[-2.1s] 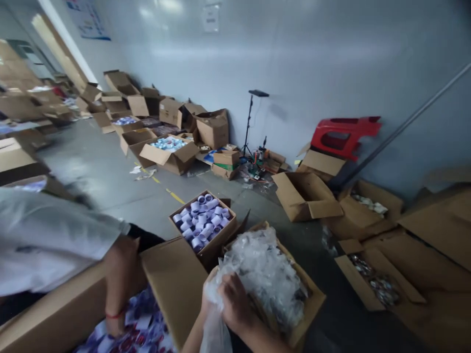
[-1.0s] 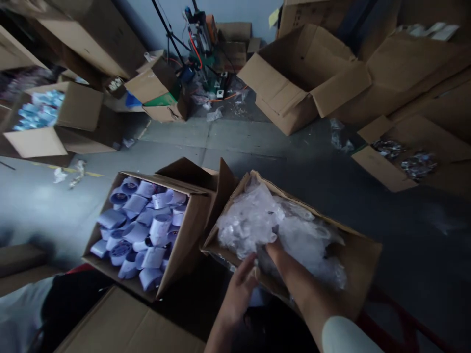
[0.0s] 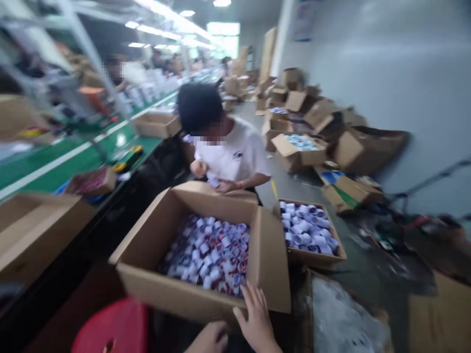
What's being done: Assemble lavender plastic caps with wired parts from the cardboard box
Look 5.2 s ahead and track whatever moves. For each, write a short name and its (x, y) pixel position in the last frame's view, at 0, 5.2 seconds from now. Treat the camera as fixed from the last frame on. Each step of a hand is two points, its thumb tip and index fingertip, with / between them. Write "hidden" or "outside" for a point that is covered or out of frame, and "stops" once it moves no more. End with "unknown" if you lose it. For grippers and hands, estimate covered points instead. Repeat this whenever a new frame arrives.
large cardboard box of lavender caps and wired parts: (206, 250) (202, 272)
right hand: (243, 313)/(239, 295) (227, 309)/(224, 304)

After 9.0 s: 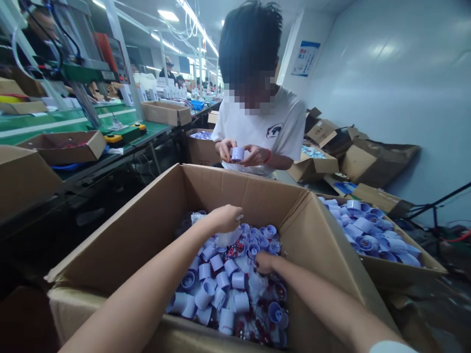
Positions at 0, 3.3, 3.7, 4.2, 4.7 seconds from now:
bunch of clear plastic wrappers: (227, 235) (203, 233) (235, 235) (243, 229) (243, 222)
left hand: (237, 222)/(240, 224) (224, 208)/(224, 212) (257, 230)/(251, 213) (256, 219)/(254, 217) (253, 215)/(255, 218)

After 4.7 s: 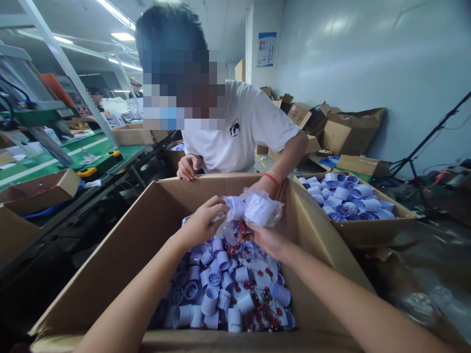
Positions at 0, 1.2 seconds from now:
bunch of clear plastic wrappers: (217, 224) (206, 293)
left hand: (225, 214)/(229, 217) (221, 280)/(222, 279)
right hand: (241, 223)/(242, 222) (242, 280)/(244, 280)

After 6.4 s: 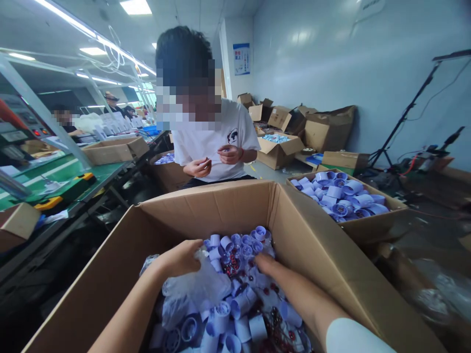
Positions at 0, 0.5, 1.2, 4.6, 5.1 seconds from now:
bunch of clear plastic wrappers: (191, 288) (181, 270) (206, 261) (192, 253) (196, 252)
left hand: (192, 267)/(205, 256) (189, 246)/(189, 252) (226, 242)/(223, 252) (199, 242)/(203, 240) (201, 241)/(203, 242)

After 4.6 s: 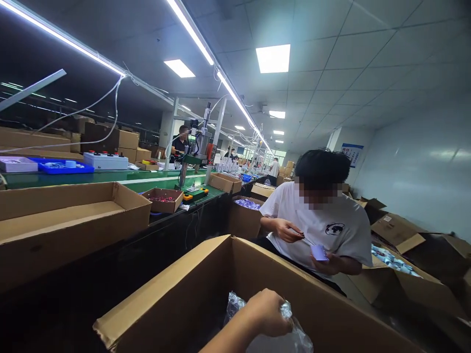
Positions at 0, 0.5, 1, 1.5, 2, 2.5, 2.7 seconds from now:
bunch of clear plastic wrappers: (271, 331) (275, 335) (268, 343) (286, 331) outside outside outside
left hand: (287, 327)/(287, 328) (287, 328)/(285, 330) (271, 316)/(277, 320) (298, 299)/(296, 299) outside (330, 334)/(314, 334) outside

